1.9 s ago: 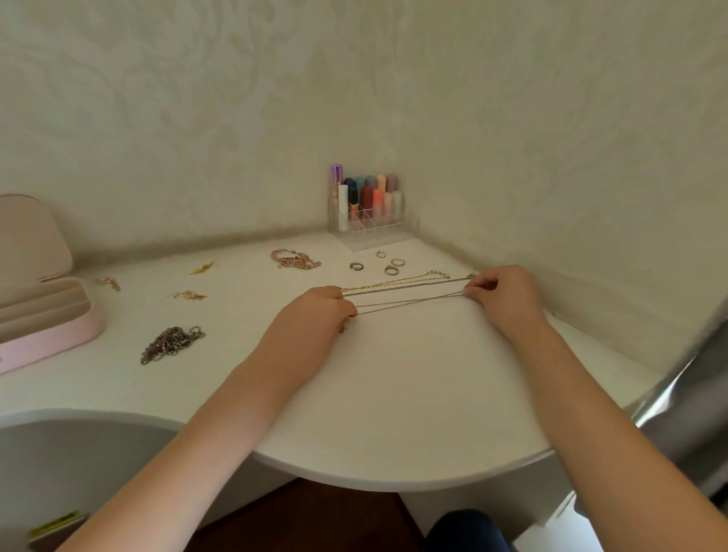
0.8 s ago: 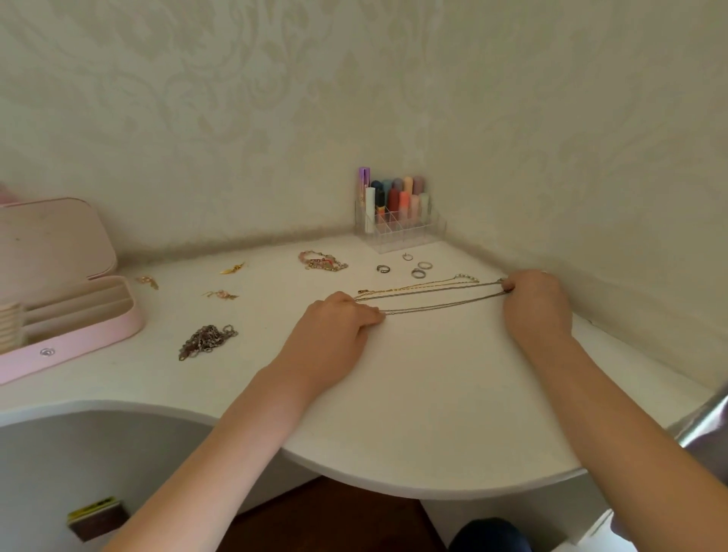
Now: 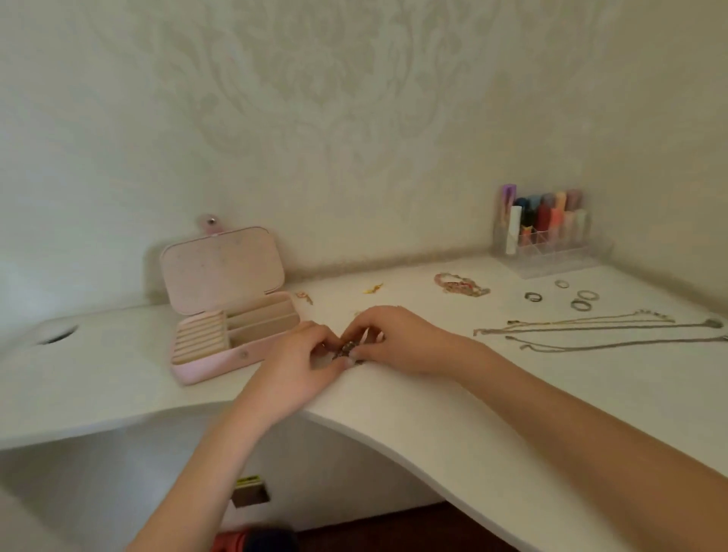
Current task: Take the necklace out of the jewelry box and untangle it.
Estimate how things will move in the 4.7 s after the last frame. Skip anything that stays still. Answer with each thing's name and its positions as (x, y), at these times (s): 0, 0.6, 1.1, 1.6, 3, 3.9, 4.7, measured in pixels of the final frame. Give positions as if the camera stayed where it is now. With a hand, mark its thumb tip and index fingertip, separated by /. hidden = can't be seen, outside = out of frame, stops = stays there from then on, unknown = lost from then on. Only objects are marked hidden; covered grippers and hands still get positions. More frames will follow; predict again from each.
tangled bunch of silver necklaces: (346, 351) (362, 336) (357, 341) (349, 346) (347, 331) (343, 350) (331, 351)
thin silver chain necklace: hidden hidden hidden hidden (390, 289) (400, 281) (396, 324)
left hand: (352, 364)/(345, 355) (338, 308)/(341, 309) (363, 306)/(367, 318) (343, 296)/(345, 311) (329, 290)/(348, 304) (341, 295)/(350, 318) (340, 355)/(347, 341)
right hand: (349, 353)/(341, 342) (379, 294)/(383, 293) (380, 290)/(381, 290) (369, 298)/(361, 304) (420, 281)/(419, 286) (448, 268)/(444, 276) (431, 289)/(428, 287)

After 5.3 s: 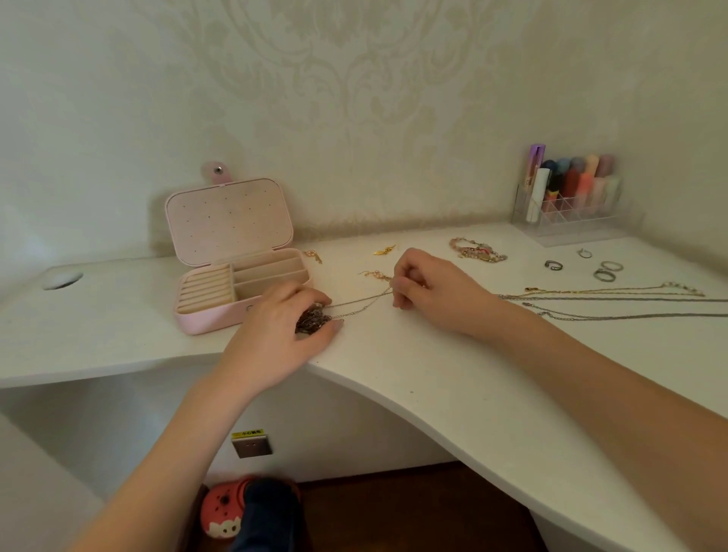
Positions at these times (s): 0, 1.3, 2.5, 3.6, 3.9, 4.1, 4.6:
tangled bunch of silver necklaces: (312, 319) (336, 302) (297, 315) stops
thin silver chain necklace: (366, 300) (412, 239) (396, 301) (419, 256) (414, 257) (414, 257) (434, 244)
left hand: (339, 321)/(332, 304) (329, 320)/(333, 318) (366, 267)/(379, 268) (404, 247)/(411, 253) (396, 240)/(405, 248) (394, 240)/(403, 247) (415, 248)/(417, 264)
right hand: (388, 280)/(395, 288) (435, 216)/(429, 206) (418, 255)/(416, 258) (434, 233)/(433, 224) (434, 241)/(426, 227) (435, 251)/(422, 232) (460, 228)/(450, 211)

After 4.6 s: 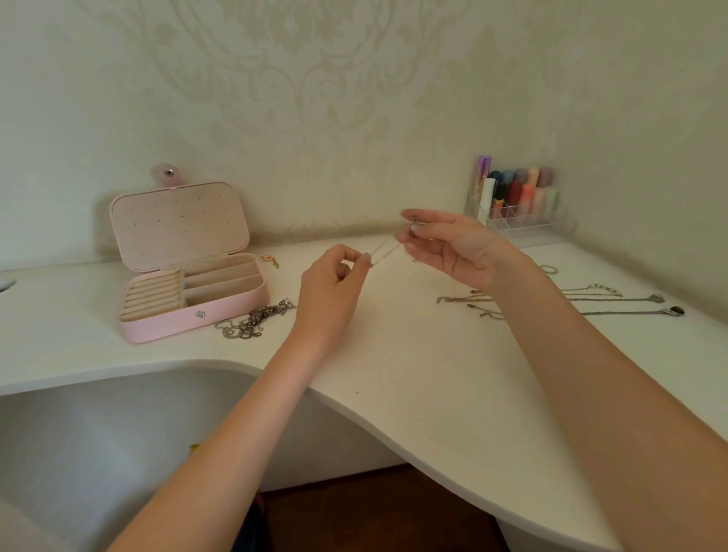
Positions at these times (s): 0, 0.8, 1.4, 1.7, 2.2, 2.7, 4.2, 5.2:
tangled bunch of silver necklaces: (255, 320) (255, 320) (255, 320) (255, 320) (255, 320) (255, 320) (306, 281) (327, 282)
thin silver chain necklace: (386, 249) (565, 319) (586, 335) (590, 336) (587, 330) (563, 329) stops
left hand: (367, 252)/(368, 268) (471, 316)/(483, 314) (475, 332)/(490, 336) (487, 335)/(499, 323) (496, 330)/(479, 343) (426, 314)/(455, 313) (290, 238)/(303, 263) (310, 260)/(310, 264)
right hand: (408, 234)/(399, 217) (657, 299)/(650, 294) (723, 322)/(715, 309) (717, 312)/(718, 306) (704, 309)/(707, 308) (613, 267)/(595, 260) (321, 245)/(312, 255) (339, 247)/(343, 244)

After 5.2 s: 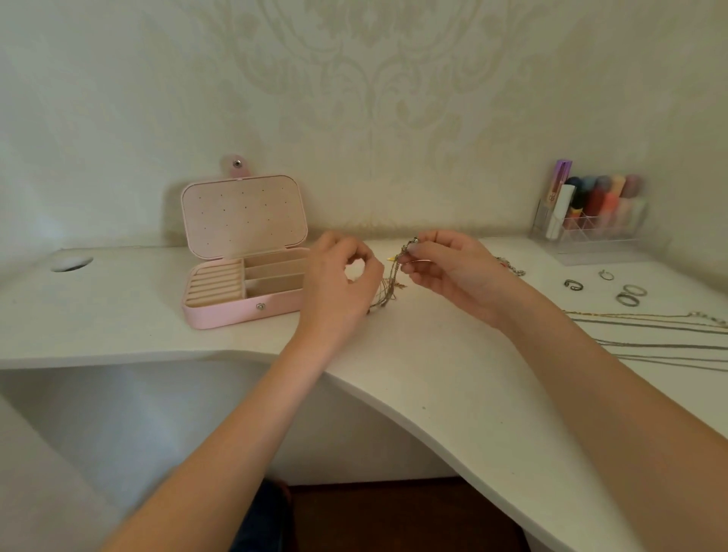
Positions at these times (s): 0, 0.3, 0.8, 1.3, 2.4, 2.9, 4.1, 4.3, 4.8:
tangled bunch of silver necklaces: (387, 285) (388, 289) (377, 302) (376, 303) (370, 305) (367, 259) (367, 302) (358, 309) (341, 290)
left hand: (374, 260)/(374, 265) (398, 271)/(397, 275) (386, 273)/(374, 267) (383, 266)/(375, 265) (382, 257)/(380, 260) (348, 241)/(351, 246) (349, 288)/(368, 299) (350, 290)/(357, 305) (329, 260)/(321, 283)
right hand: (405, 249)/(411, 246) (389, 255)/(386, 255) (401, 254)/(396, 250) (398, 245)/(387, 237) (410, 242)/(402, 247) (486, 218)/(483, 208) (499, 237)/(490, 238) (474, 258)/(461, 261) (466, 276)/(458, 280)

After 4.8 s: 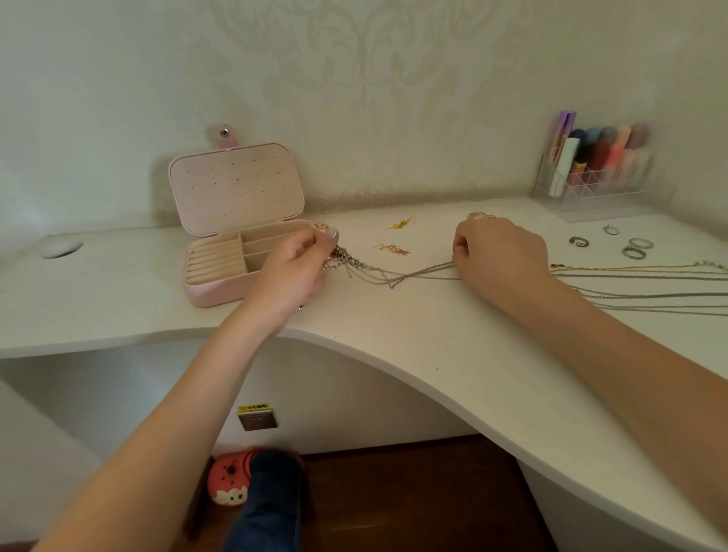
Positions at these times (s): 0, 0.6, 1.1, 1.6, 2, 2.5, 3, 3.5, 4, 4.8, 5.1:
tangled bunch of silver necklaces: (345, 259) (362, 270) (369, 261) (364, 271) (368, 276) (382, 269) (352, 278) (331, 282) (374, 240) (365, 284) (351, 291)
left hand: (330, 229)/(324, 253) (353, 244)/(355, 263) (351, 258)/(358, 262) (352, 251)/(355, 262) (358, 258)/(360, 265) (339, 254)/(348, 259) (298, 246)/(310, 238) (298, 235)/(302, 238) (280, 203)/(314, 250) (277, 205)/(334, 237) (316, 257)/(335, 246)
right hand: (471, 238)/(462, 243) (359, 257)/(363, 261) (382, 253)/(375, 246) (384, 267)/(367, 256) (369, 252)/(366, 260) (392, 212)/(405, 255) (385, 236)/(383, 246) (375, 277)/(383, 276) (448, 213)/(444, 222) (442, 218)/(449, 257) (457, 253)/(453, 248)

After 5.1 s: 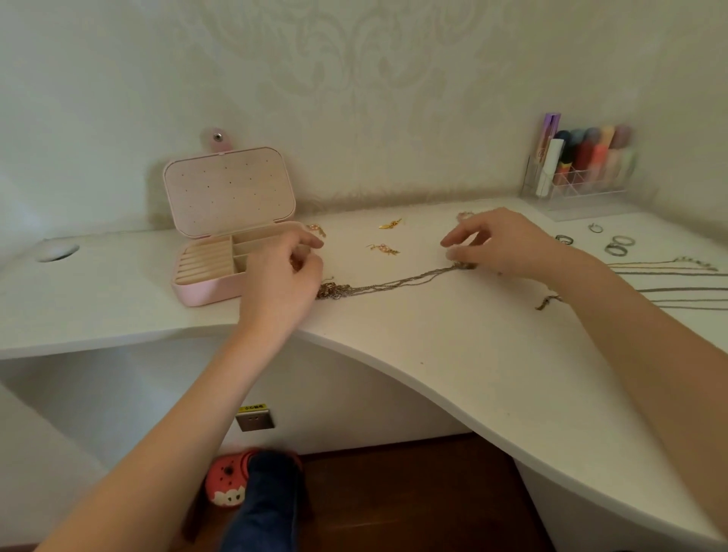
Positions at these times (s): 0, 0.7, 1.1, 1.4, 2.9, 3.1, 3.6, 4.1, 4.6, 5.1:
tangled bunch of silver necklaces: (341, 290) (308, 291) (350, 286) (341, 272) (318, 296) (356, 299) (408, 286) (419, 287) stops
silver necklace with round bead pendant: hidden hidden hidden hidden hidden (350, 244) (329, 207) (340, 287) (312, 289) (333, 279)
left hand: (307, 257)/(325, 246) (426, 231)/(434, 250) (384, 235)/(382, 249) (353, 241)/(331, 240) (362, 214)/(369, 203) (369, 182)/(374, 170) (289, 127)/(287, 113) (336, 221)/(350, 217) (321, 192)/(337, 185) (329, 165)/(345, 158)
right hand: (444, 252)/(441, 247) (468, 195)/(468, 196) (475, 197)/(479, 196) (473, 190)/(473, 190) (342, 257)/(336, 250) (343, 265)/(343, 267) (377, 253)/(370, 241) (412, 200)/(404, 215) (376, 262)/(389, 279) (349, 290)/(347, 293)

